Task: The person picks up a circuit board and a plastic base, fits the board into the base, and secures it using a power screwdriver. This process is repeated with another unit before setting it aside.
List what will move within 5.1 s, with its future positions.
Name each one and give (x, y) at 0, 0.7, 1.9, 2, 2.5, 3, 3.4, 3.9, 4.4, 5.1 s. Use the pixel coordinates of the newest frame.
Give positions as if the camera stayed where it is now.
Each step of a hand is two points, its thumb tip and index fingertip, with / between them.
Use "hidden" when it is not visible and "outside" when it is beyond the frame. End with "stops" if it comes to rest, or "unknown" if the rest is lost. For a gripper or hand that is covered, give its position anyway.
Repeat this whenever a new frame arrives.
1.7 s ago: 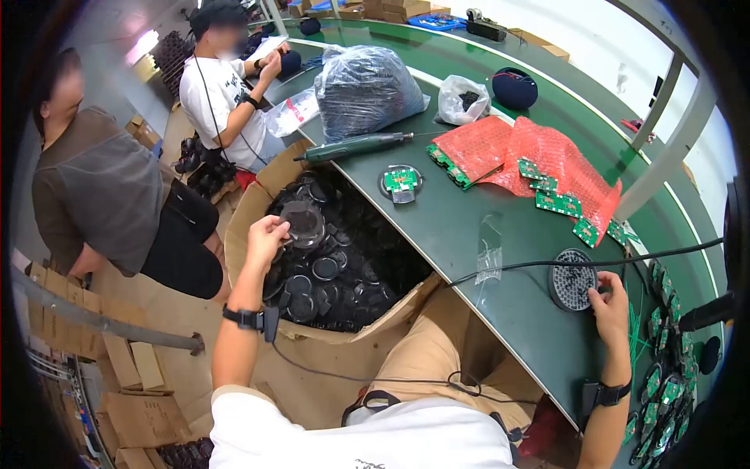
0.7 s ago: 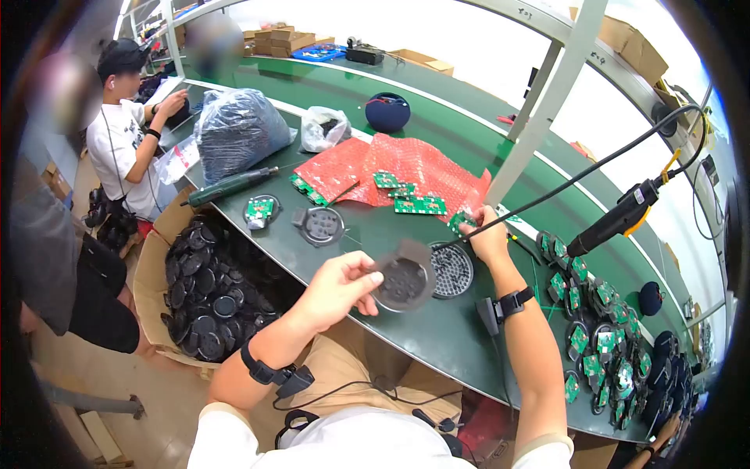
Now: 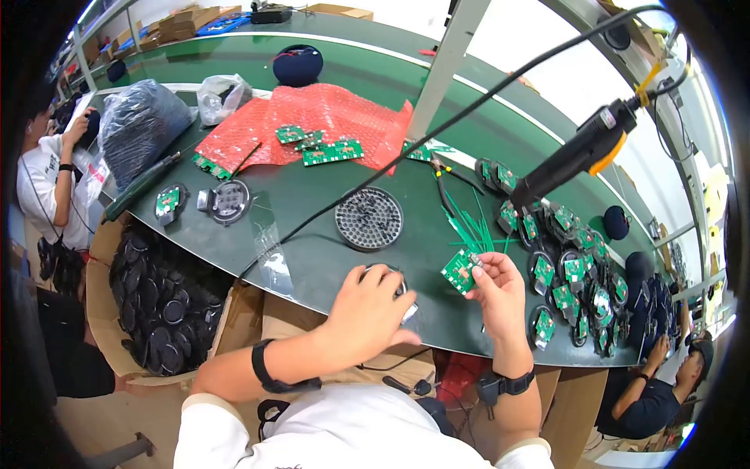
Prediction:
green circuit board: (462, 271) (404, 289) (403, 277) (406, 275) (405, 277) (401, 279) (401, 281) (402, 284) hidden hidden
left hand: (408, 323)/(412, 294) (389, 305)/(392, 274) (385, 303)/(397, 272) (392, 296)/(399, 270) (393, 292)/(397, 272) (387, 295)/(395, 277) (374, 295)/(392, 279) (377, 297)/(392, 283) (373, 295)/(396, 281) (390, 301)/(398, 283)
right hand: (475, 267)/(476, 257) (424, 287)/(426, 261) (414, 301)/(412, 281) (415, 297)/(416, 278) (410, 297)/(412, 278) (407, 303)/(408, 283) (406, 305)/(406, 286) stops

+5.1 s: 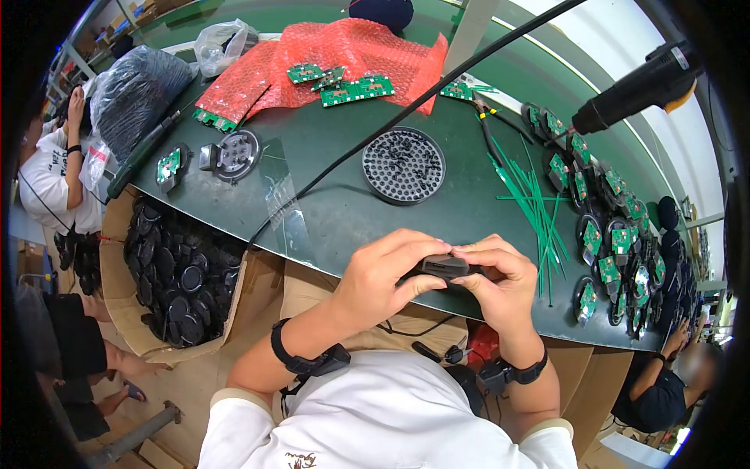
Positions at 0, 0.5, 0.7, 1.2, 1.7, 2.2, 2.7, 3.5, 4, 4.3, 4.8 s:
round black plastic base: (444, 266) (444, 269) (445, 270) (434, 262) (433, 261) (434, 263) (447, 247) (447, 254) stops
green circuit board: hidden (446, 251) (448, 249) (437, 262) (436, 264) (436, 265) (448, 235) hidden hidden hidden hidden
left hand: (430, 269)/(442, 248) (428, 267)/(438, 249) (429, 265)/(442, 248) (429, 313)/(434, 272) (425, 313)/(433, 272) (422, 306)/(433, 270) (437, 259)/(441, 230) (419, 252)/(437, 233) (422, 253)/(441, 234) (420, 256)/(436, 239) (444, 265)/(445, 236)
right hand: (450, 279)/(457, 255) (448, 281)/(453, 257) (449, 276)/(454, 257) (450, 265)/(455, 247) (440, 252)/(440, 243) (440, 254)/(441, 245) (461, 257)/(457, 227) (462, 260)/(451, 235) stops

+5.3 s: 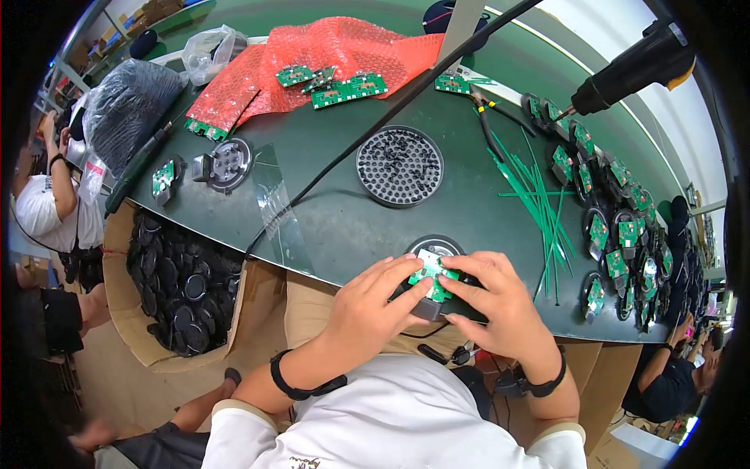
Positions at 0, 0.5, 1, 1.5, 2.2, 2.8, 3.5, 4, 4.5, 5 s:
round black plastic base: (434, 276) (435, 273) (435, 272) (440, 263) stops
black and yellow power screwdriver: (633, 70) (633, 70) (633, 70) (633, 70) (633, 70) (712, 126) (603, 184) (606, 194) (604, 202) (572, 195)
left hand: (416, 313)/(429, 284) (424, 324)/(430, 282) (425, 329)/(430, 284) (436, 315)/(440, 271) (406, 242)/(404, 219) (409, 159)/(405, 161) (428, 247)/(436, 235) (433, 254)/(442, 238) (432, 273)/(434, 238) (445, 314)/(438, 260)
right hand: (456, 305)/(449, 280) (444, 259)/(442, 250) (445, 263)/(446, 257) (451, 250)/(451, 243) (525, 223)/(530, 205) (701, 146)/(666, 59) (545, 179)/(544, 165) (543, 184)/(548, 160) (530, 195)/(544, 175) (502, 177)/(510, 167)

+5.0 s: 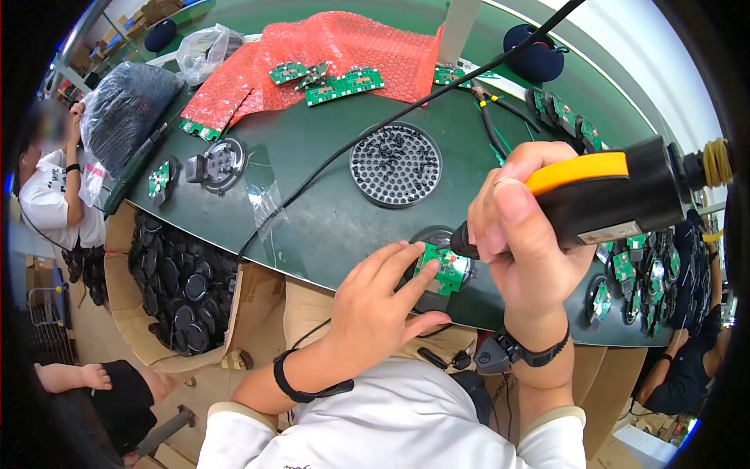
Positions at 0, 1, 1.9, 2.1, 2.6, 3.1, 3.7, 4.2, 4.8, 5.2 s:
round black plastic base: (441, 266) (443, 265) (441, 266) (441, 266) (440, 271) (447, 282) (490, 305) (682, 300) hidden hidden
green circuit board: (442, 270) (446, 270) (444, 270) (442, 270) (442, 274) (447, 281) (494, 293) hidden hidden hidden
black and yellow power screwdriver: (580, 199) (561, 198) (547, 198) (541, 200) (671, 107) (683, 71) stops
left hand: (442, 321)/(435, 265) (438, 319)/(433, 264) (434, 320)/(431, 266) (442, 320)/(432, 270) (428, 322)/(437, 268) (440, 338)/(431, 270) (469, 318)/(482, 295) (446, 282)/(451, 273) (400, 298)/(403, 283) (232, 137)/(225, 128)
right hand: (499, 178)/(509, 166) (463, 182)/(481, 165) (436, 194)/(469, 187) (429, 192)/(456, 171) (651, 87)/(639, 55) (466, 323)/(466, 296) (500, 313)/(511, 296) (676, 314)/(679, 314) (674, 295)/(677, 291) (537, 284)/(551, 291)

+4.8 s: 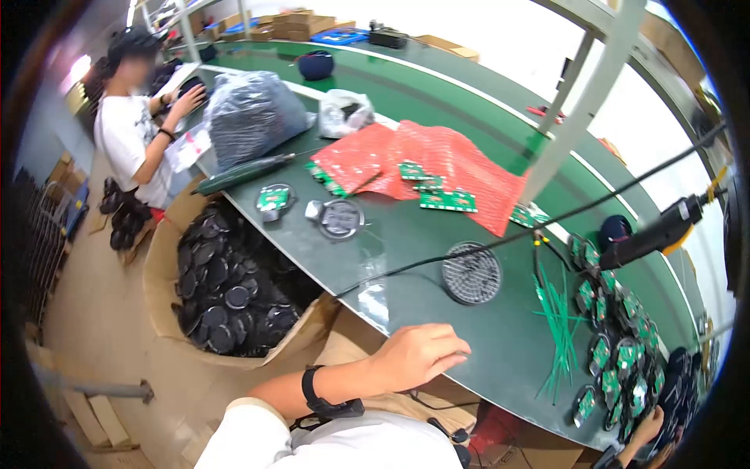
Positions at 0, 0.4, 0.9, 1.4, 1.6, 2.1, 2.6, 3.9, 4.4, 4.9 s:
round black plastic base: (339, 218) (339, 218) (339, 218) (337, 220) (335, 221) (381, 291) (464, 337) (471, 343) (470, 346) (485, 350)
green circuit board: (524, 216) (524, 216) (524, 216) (524, 216) (522, 215) (526, 218) (512, 312) (474, 343) (471, 347) (488, 339)
left hand: (459, 360)/(464, 351) (374, 209)/(372, 199) (368, 190)/(359, 178) (353, 229)/(338, 188) (341, 247)/(330, 204) (384, 314)/(384, 260) (444, 362)/(464, 309) (457, 380)/(478, 325) (446, 373)/(474, 336) (469, 353)/(484, 334)
right hand: (654, 410)/(658, 407) (542, 376)/(550, 382) (467, 369)/(476, 374) (488, 224)/(492, 218) (540, 205)/(539, 203) (534, 221)/(537, 214) (522, 309)/(521, 303) (484, 344)/(487, 328) (480, 361)/(485, 341) (490, 357)/(492, 340)

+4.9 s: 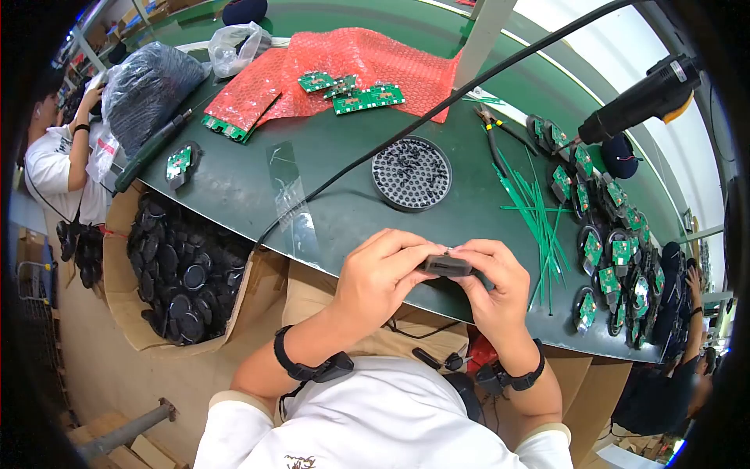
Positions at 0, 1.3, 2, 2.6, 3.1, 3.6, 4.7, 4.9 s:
round black plastic base: (446, 266) (445, 276) (444, 278) (442, 276) (441, 281) (443, 280) (431, 277) (432, 278)
green circuit board: (449, 251) hidden (441, 258) (438, 257) (437, 260) (441, 261) (430, 277) (430, 279)
left hand: (427, 273)/(438, 246) (426, 278)/(444, 249) (433, 279)/(442, 255) (428, 278)/(442, 254) (429, 286)/(443, 260) (426, 282)/(444, 259) (419, 318)/(425, 285) (417, 317)/(424, 277)
right hand: (457, 274)/(452, 252) (453, 282)/(448, 259) (452, 281)/(447, 261) (452, 279)/(447, 259) (455, 280)/(445, 261) (455, 282)/(448, 263) (459, 306)/(441, 281) (461, 307)/(442, 282)

